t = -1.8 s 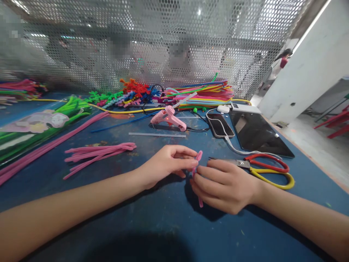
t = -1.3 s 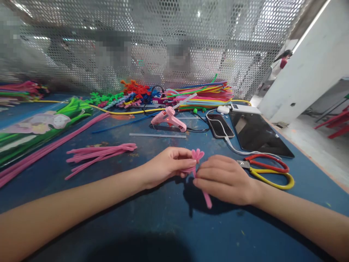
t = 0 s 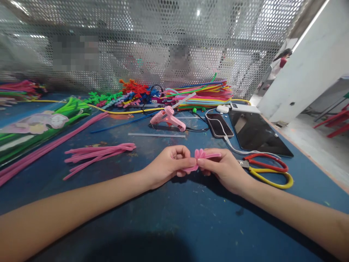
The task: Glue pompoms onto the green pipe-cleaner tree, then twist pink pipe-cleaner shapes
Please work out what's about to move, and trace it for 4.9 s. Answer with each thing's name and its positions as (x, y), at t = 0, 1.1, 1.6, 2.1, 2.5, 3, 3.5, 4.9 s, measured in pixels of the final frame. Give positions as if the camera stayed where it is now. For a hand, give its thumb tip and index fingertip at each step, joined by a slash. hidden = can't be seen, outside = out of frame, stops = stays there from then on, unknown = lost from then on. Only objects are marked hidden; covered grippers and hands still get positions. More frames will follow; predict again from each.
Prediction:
pink pipe-cleaner flower: (198, 159) (196, 157) (195, 156) (191, 153) (193, 155) (198, 153) (198, 154) (194, 154)
left hand: (201, 161)/(189, 163) (200, 162)/(197, 160) (201, 165)/(194, 161) (197, 163)/(191, 157) (197, 162)/(188, 160) (184, 150)/(192, 151) (184, 154)/(191, 156) (200, 161)/(199, 151)
right hand: (197, 162)/(196, 164) (205, 158)/(208, 148) (203, 163)/(201, 163) (198, 163)/(191, 163) (193, 162)/(192, 164) (195, 157)/(196, 166) (194, 158)/(195, 168) (196, 158)/(193, 163)

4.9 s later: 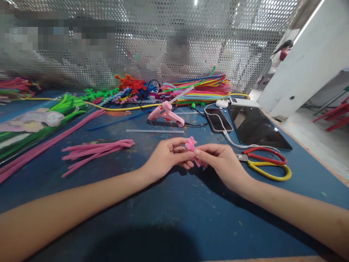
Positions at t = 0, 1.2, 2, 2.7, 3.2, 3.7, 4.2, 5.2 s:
pink pipe-cleaner flower: (193, 148) (188, 149) (191, 154) (187, 153) (188, 154) (187, 153) (188, 151) (190, 153)
left hand: (198, 155)/(197, 145) (198, 155)/(195, 155) (199, 160)/(197, 157) (203, 155)/(193, 166) (198, 159)/(196, 157) (201, 157)/(193, 168) (200, 157)/(196, 159) (196, 155)/(203, 157)
right hand: (194, 152)/(191, 158) (196, 160)/(200, 166) (201, 161)/(206, 165) (200, 167)/(204, 174) (200, 160)/(203, 164) (199, 168)/(204, 176) (198, 162)/(201, 171) (191, 160)/(196, 175)

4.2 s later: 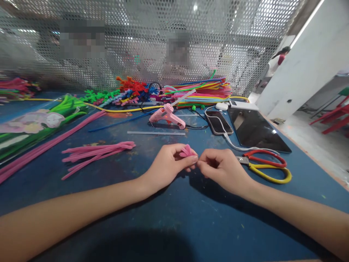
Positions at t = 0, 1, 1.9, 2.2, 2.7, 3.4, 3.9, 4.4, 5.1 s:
pink pipe-cleaner flower: (189, 153) (191, 155) (195, 156) (192, 157) (201, 133) (199, 139) stops
left hand: (203, 160)/(198, 161) (199, 157)/(206, 159) (194, 154)/(195, 153) (196, 155)/(186, 162) (189, 148)/(191, 158) (201, 198)/(211, 185) (200, 200)/(206, 191) (196, 198)/(208, 191) (190, 164)/(201, 158)
right hand: (200, 165)/(204, 173) (194, 162)/(199, 177) (193, 161)/(199, 175) (193, 162)/(198, 177) (202, 139)/(199, 151) (204, 139)/(205, 129) (148, 152)/(150, 155) (125, 151)/(127, 154) (148, 137)/(147, 141)

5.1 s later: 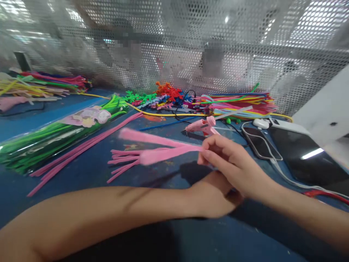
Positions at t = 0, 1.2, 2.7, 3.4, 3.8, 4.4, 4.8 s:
folded pink pipe cleaner: (177, 149) (244, 185) (251, 173) (255, 178) (256, 180) (252, 176) (251, 173)
left hand: (246, 191)/(256, 185) (256, 181)/(249, 180) (255, 179)/(248, 188) (261, 182)/(258, 184) (261, 188)/(254, 184) (260, 186)/(246, 177) (261, 184)/(246, 179)
right hand: (207, 151)/(205, 156) (254, 194)/(243, 194) (255, 171)/(253, 171) (258, 170)/(256, 177) (259, 175)/(255, 181) (260, 168)/(254, 168) (268, 179)/(262, 177)

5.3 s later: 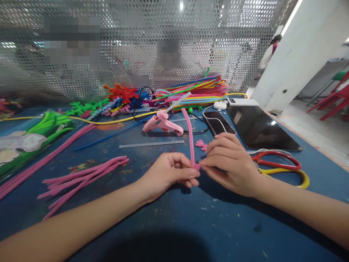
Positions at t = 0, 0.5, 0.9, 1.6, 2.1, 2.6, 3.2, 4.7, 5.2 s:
folded pink pipe cleaner: (196, 167) (192, 162) (188, 160) (194, 162) (197, 162) (196, 166) (196, 164) (196, 169) (193, 170)
left hand: (202, 175)/(193, 172) (199, 169)/(192, 168) (196, 164)/(187, 163) (198, 167)/(192, 164) (178, 162)/(190, 159) (179, 160)/(190, 159) (193, 164)/(197, 172) (199, 170)/(199, 169) (196, 169)/(190, 171)
right hand: (204, 166)/(202, 168) (199, 164)/(193, 169) (195, 168)/(179, 164) (192, 167)/(191, 168) (194, 166)/(198, 172) (192, 171)/(201, 179) (194, 167)/(193, 173) (195, 183)/(196, 180) (189, 180)/(194, 180)

